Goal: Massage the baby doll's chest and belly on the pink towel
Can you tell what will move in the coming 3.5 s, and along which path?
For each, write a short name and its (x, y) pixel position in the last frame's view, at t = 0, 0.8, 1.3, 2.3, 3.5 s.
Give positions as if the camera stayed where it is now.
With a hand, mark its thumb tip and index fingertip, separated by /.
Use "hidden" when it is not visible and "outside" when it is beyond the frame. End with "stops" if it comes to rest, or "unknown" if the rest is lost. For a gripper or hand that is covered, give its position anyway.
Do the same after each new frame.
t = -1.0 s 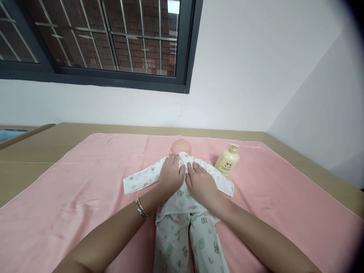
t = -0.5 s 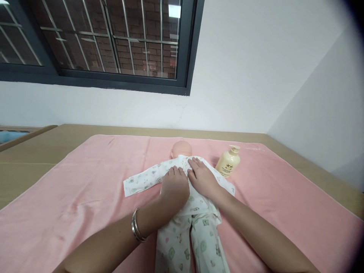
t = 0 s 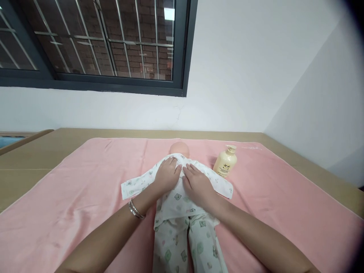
left hand: (180, 164)/(179, 160) (178, 167)/(180, 170) (179, 167)/(180, 160) (176, 167)/(179, 159) (186, 193)/(185, 196)
right hand: (185, 176)/(183, 166) (188, 169)/(186, 159) (184, 171)/(186, 160) (184, 174)/(180, 162) (194, 222)/(198, 207)

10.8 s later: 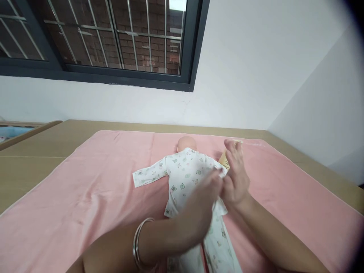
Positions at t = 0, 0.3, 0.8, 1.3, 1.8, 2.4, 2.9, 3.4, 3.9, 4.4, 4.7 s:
left hand: (209, 166)/(211, 157) (182, 154)/(185, 149) (181, 157)/(184, 151) (184, 159)/(185, 152) (186, 160)/(185, 151) (189, 163)/(189, 153) (188, 161)/(188, 154) (186, 158)/(185, 151) (186, 159)/(184, 151) (190, 163)/(191, 155) (185, 156)/(182, 150)
right hand: (219, 171)/(221, 145) (189, 168)/(182, 156) (187, 172)/(184, 159) (187, 175)/(178, 163) (190, 167)/(190, 155) (195, 158)/(196, 151) (194, 156)/(197, 149) (193, 165)/(191, 158) (195, 159)/(194, 151) (195, 159)/(194, 150) (192, 167)/(190, 158)

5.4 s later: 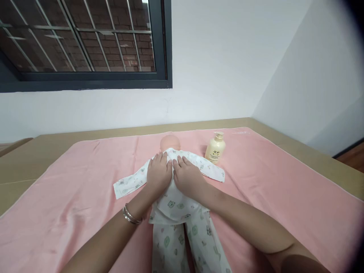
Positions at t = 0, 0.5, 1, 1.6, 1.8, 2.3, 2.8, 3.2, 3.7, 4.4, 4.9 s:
left hand: (169, 161)/(167, 153) (168, 162)/(169, 153) (167, 162)/(166, 154) (172, 166)/(173, 157) (169, 161)/(168, 154) (170, 165)/(172, 158) (169, 163)/(168, 154) (168, 163)/(167, 155) (166, 163)/(165, 155) (166, 163)/(167, 155) (193, 140)/(200, 140)
right hand: (175, 172)/(172, 160) (178, 158)/(178, 151) (179, 158)/(178, 151) (178, 159)/(176, 148) (175, 166)/(174, 155) (176, 157)/(176, 149) (177, 160)/(179, 152) (179, 159)/(180, 157) (172, 165)/(168, 156) (172, 167)/(167, 158) (218, 131)/(215, 124)

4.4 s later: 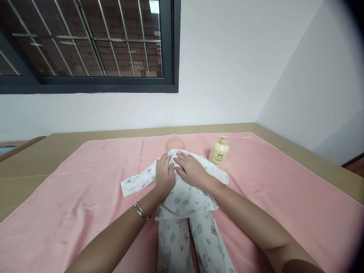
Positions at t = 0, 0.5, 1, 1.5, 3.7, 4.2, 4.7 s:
left hand: (172, 163)/(173, 156) (200, 142)/(206, 142) (207, 128)/(213, 131) (185, 146)/(195, 147) unknown
right hand: (178, 167)/(174, 159) (224, 134)/(221, 127) (224, 141)/(219, 140) (220, 142)/(216, 134) (179, 243)/(167, 186) (186, 162)/(182, 145) (178, 165)/(173, 155)

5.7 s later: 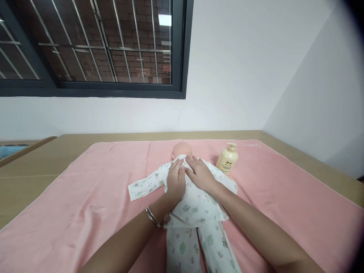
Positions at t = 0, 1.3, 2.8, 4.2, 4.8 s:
left hand: (182, 166)/(185, 159) (178, 163)/(177, 158) (185, 171)/(185, 163) (183, 170)/(183, 160) (190, 174)/(184, 161)
right hand: (186, 169)/(183, 159) (187, 179)/(185, 167) (190, 169)/(189, 159) (191, 168)/(189, 159) (192, 166)/(189, 158)

